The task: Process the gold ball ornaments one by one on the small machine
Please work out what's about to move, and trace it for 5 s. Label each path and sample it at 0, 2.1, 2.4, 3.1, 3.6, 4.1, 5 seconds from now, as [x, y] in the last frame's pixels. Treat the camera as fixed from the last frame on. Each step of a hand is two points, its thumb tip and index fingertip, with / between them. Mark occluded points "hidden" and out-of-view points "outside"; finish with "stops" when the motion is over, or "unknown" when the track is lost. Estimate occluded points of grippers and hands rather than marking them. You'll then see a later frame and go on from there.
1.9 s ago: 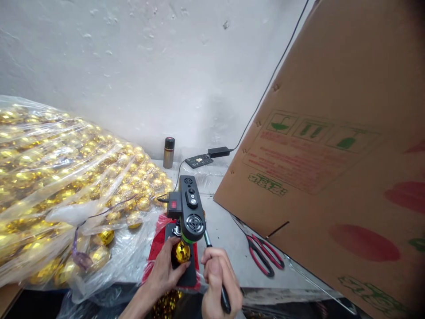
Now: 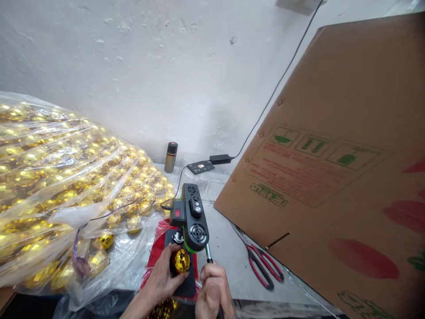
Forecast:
gold ball ornament: [134, 226] [170, 259] [173, 260] [180, 260] [181, 260] [182, 260] [177, 277]
black-handled drill press lever: [214, 289] [225, 279] [225, 282] [222, 285] [215, 288] [215, 289] [228, 275]
left hand: [181, 272]/[179, 249] [172, 259]/[167, 246] unknown
right hand: [210, 279]/[197, 293] [218, 259]/[206, 281] [216, 260]/[204, 280] [216, 269]/[202, 289] [213, 281]/[198, 294] [215, 281]/[199, 291] [219, 254]/[207, 276]

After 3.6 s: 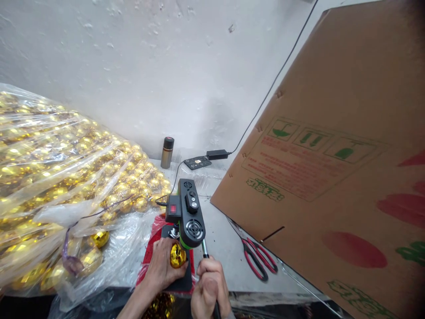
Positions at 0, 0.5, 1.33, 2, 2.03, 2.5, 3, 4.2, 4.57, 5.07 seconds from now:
gold ball ornament: [177, 256] [178, 256] [174, 273] hidden hidden hidden hidden hidden hidden hidden
gold ball ornament: hidden hidden [161, 214] [163, 239] [163, 240] [164, 263] [173, 265] [177, 257] stops
black-handled drill press lever: [211, 284] [211, 285] [225, 271] [217, 278] [217, 279] [224, 270] [221, 275] [213, 283] stops
left hand: [180, 262]/[177, 249] [180, 262]/[176, 250] [174, 280]/[172, 250] unknown
right hand: [209, 276]/[194, 290] [211, 276]/[195, 287] [216, 250]/[203, 273] [210, 261]/[198, 280] [211, 260]/[199, 280] [215, 246]/[205, 271] [214, 252]/[201, 273] [209, 274]/[194, 289] [208, 275]/[193, 288] [209, 274]/[193, 286]

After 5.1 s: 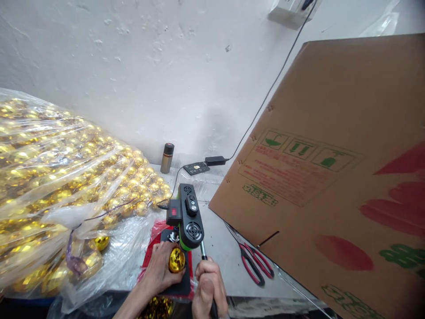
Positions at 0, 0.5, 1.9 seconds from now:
gold ball ornament: [177, 260] [176, 259] [149, 265]
left hand: [176, 269]/[176, 255] [178, 268]/[178, 252] [146, 212]/[144, 207]
right hand: [207, 275]/[192, 287] [201, 280]/[188, 288] [207, 265]/[190, 281]

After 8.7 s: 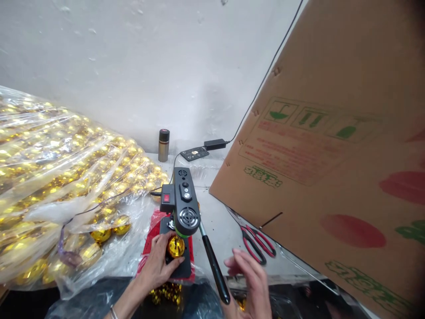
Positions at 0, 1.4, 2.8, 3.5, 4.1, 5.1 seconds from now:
gold ball ornament: [122, 225] [122, 225] hidden [153, 243] [172, 247] [175, 243]
left hand: [177, 256]/[174, 235] [179, 258]/[176, 235] [132, 221]/[135, 218] [158, 241]/[155, 227] [171, 257]/[175, 236] [178, 258]/[178, 243]
right hand: [215, 279]/[227, 255] [206, 265]/[192, 273] [205, 248]/[193, 273] [207, 243]/[197, 266] [206, 244]/[193, 263] [205, 264]/[187, 276]

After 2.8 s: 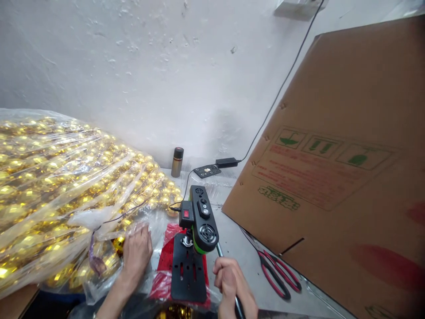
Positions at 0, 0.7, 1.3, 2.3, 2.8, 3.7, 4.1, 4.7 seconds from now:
gold ball ornament: hidden [172, 257] [189, 264] [192, 259] [191, 260] [181, 284] stops
gold ball ornament: [120, 244] [120, 244] [120, 244] [120, 244] [120, 244] [120, 244] [145, 246] [167, 256]
black-handled drill press lever: [230, 284] [237, 284] [237, 287] [227, 290] [226, 292] [233, 287] [232, 289] [232, 292]
left hand: [146, 234]/[149, 232] [172, 257]/[168, 243] [184, 278]/[187, 255] [190, 280]/[190, 263] [191, 278]/[191, 258] [150, 257]/[150, 242] [144, 252]/[148, 237] [161, 254]/[164, 241]
right hand: [224, 267]/[212, 292] [226, 260]/[217, 284] [226, 262]/[214, 280] [223, 285]/[205, 297] [225, 285]/[208, 296] [224, 264]/[215, 286] [225, 267]/[215, 293] [224, 271]/[214, 293]

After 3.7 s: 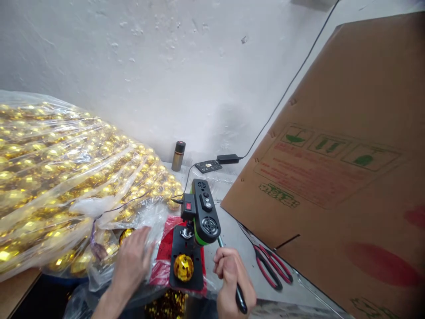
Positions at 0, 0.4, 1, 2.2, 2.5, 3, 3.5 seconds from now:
gold ball ornament: [127, 237] [145, 236] [166, 247] [186, 251] [189, 253] [190, 255] [170, 257]
left hand: [149, 247]/[149, 233] [143, 242]/[147, 229] [160, 245]/[163, 233] [180, 258]/[176, 242] [183, 261]/[180, 243] [182, 266]/[182, 247] [169, 267]/[165, 247]
right hand: [224, 256]/[214, 276] [225, 259]/[214, 282] [223, 263]/[212, 283] [220, 266]/[209, 282] [221, 266]/[209, 280] [224, 264]/[212, 282] [225, 260]/[215, 283]

